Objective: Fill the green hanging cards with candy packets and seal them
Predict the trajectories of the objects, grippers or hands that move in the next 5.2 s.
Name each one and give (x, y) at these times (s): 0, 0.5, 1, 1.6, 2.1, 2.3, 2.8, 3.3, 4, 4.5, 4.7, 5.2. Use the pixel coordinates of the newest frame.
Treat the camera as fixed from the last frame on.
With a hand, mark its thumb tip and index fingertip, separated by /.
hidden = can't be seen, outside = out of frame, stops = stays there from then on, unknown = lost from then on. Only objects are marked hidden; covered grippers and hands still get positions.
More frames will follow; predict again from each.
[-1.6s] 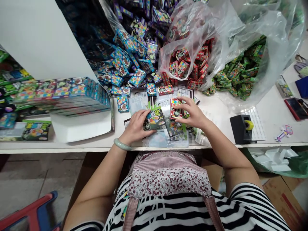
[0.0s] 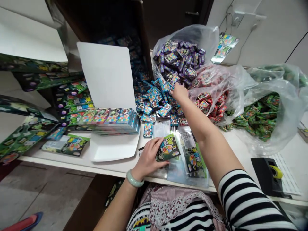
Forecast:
green hanging card: (167, 149) (164, 147) (166, 150) (173, 151) (177, 153) (180, 158) (172, 151) (163, 149) (168, 148) (171, 151) (176, 152) (181, 153)
purple candy packet: hidden (173, 83) (186, 117) (197, 141) (195, 152) (194, 157) hidden hidden hidden hidden hidden hidden
blue candy packet: (174, 120) (174, 120) (174, 120) (174, 120) (174, 120) (174, 120) (174, 120) (174, 117) (196, 142) (197, 143) (197, 147) (192, 150)
left hand: (169, 161)/(164, 137) (166, 159)/(162, 136) (168, 160)/(166, 138) (175, 164)/(173, 141) (177, 167)/(178, 143) (178, 169)/(180, 146) (174, 165)/(172, 142) (166, 161)/(161, 138) (170, 161)/(167, 138) (173, 165)/(173, 141) (176, 166)/(176, 142) (180, 165)/(178, 142)
right hand: (172, 91)/(176, 86) (171, 85)/(173, 88) (187, 120)/(187, 107) (198, 147)/(199, 135) (197, 163)/(193, 146) (194, 169)/(188, 149) (185, 134)/(180, 131) (176, 120)/(174, 117) (202, 147)/(203, 145) (197, 151)/(193, 137) (198, 157)/(194, 140) (189, 164)/(188, 144)

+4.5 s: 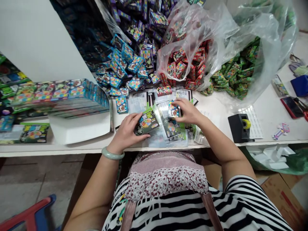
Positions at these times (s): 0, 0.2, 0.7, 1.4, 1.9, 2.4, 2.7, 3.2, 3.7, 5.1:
green hanging card: (146, 122) (151, 122) (154, 121) (161, 137) (161, 140) (159, 141) (159, 142) (159, 137) (163, 135) (162, 138)
blue candy packet: (174, 110) (171, 113) (163, 116) hidden hidden hidden hidden hidden hidden hidden
left hand: (150, 134)/(145, 112) (153, 135)/(148, 111) (157, 133)/(149, 111) (155, 137)/(147, 118) (151, 125)/(150, 121) (153, 125)/(152, 127) (154, 133)/(154, 129) (152, 124)/(150, 122) (155, 125)/(153, 120) (162, 124)/(157, 122)
right hand: (174, 119)/(169, 105) (173, 123)/(167, 107) (162, 130)/(160, 111) (168, 125)/(170, 116) (168, 123)/(169, 118) (162, 124)/(167, 124) (166, 129)/(168, 129) (202, 113)/(200, 109) (212, 115)/(211, 114) (161, 120)/(164, 119)

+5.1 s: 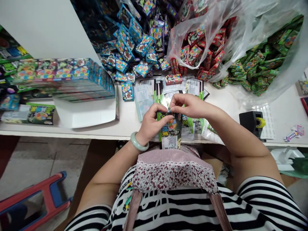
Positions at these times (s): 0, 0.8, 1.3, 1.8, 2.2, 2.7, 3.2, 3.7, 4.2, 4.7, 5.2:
green hanging card: (170, 130) (60, 88) (58, 77) hidden hidden hidden hidden hidden hidden hidden hidden
green hanging card: (144, 98) (144, 98) (144, 98) (153, 106) (154, 107) (150, 104) (150, 104) (162, 98) (157, 114) (159, 112) (145, 100)
left hand: (172, 116)/(166, 113) (69, 111)/(60, 93) (76, 90)/(59, 70) (156, 128)/(151, 112) (154, 125)/(151, 112) (142, 110)/(138, 107) (147, 108)/(140, 105) (162, 126)/(168, 117) (150, 108)/(150, 108) (150, 113)/(153, 107) (134, 103)/(134, 93)
right hand: (170, 111)/(174, 110) (174, 100)/(173, 99) (168, 115)/(167, 115) (151, 99)/(150, 87) (152, 102)/(149, 88) (160, 101)/(158, 95) (158, 113)/(155, 107) (165, 94)/(164, 90) (174, 99)/(173, 90) (166, 108)/(164, 107) (159, 102)/(158, 83)

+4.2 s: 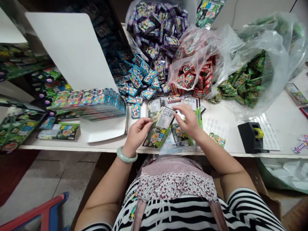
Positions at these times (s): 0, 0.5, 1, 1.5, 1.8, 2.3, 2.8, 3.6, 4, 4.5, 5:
green hanging card: (159, 128) (160, 126) (149, 117) (159, 125) (166, 138) (164, 143) (165, 143) (164, 143) (164, 143) (168, 142) (173, 139)
left hand: (154, 123)/(153, 123) (154, 126)/(156, 122) (141, 119)/(142, 112) (152, 122)/(153, 117) (159, 128)/(154, 113) (157, 128)/(160, 130) (157, 129)/(158, 130) (161, 128)/(158, 129) (158, 131)/(159, 133) (164, 133)/(164, 131) (160, 125)/(157, 123)
right hand: (173, 114)/(171, 108) (166, 122)/(164, 122) (160, 117)/(160, 104) (165, 135)/(172, 133) (174, 135)/(176, 122) (172, 131)/(169, 130) (172, 129)/(173, 129) (166, 128)/(170, 127) (170, 129)/(173, 132) (173, 131)/(173, 131) (218, 120)/(215, 119)

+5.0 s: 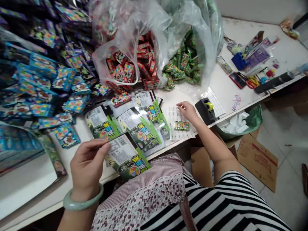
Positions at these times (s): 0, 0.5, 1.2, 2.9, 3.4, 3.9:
plastic bag of green candy: (192, 48) (192, 48) (192, 48) (192, 48) (187, 47) (183, 47)
left hand: (106, 146)/(99, 144) (110, 146)/(103, 145) (112, 147)/(114, 147) unknown
right hand: (176, 108)/(174, 107) (181, 108)/(182, 109) (117, 140)/(120, 139) (166, 76)/(168, 72) (184, 22)/(178, 3) (175, 11)/(174, 15)

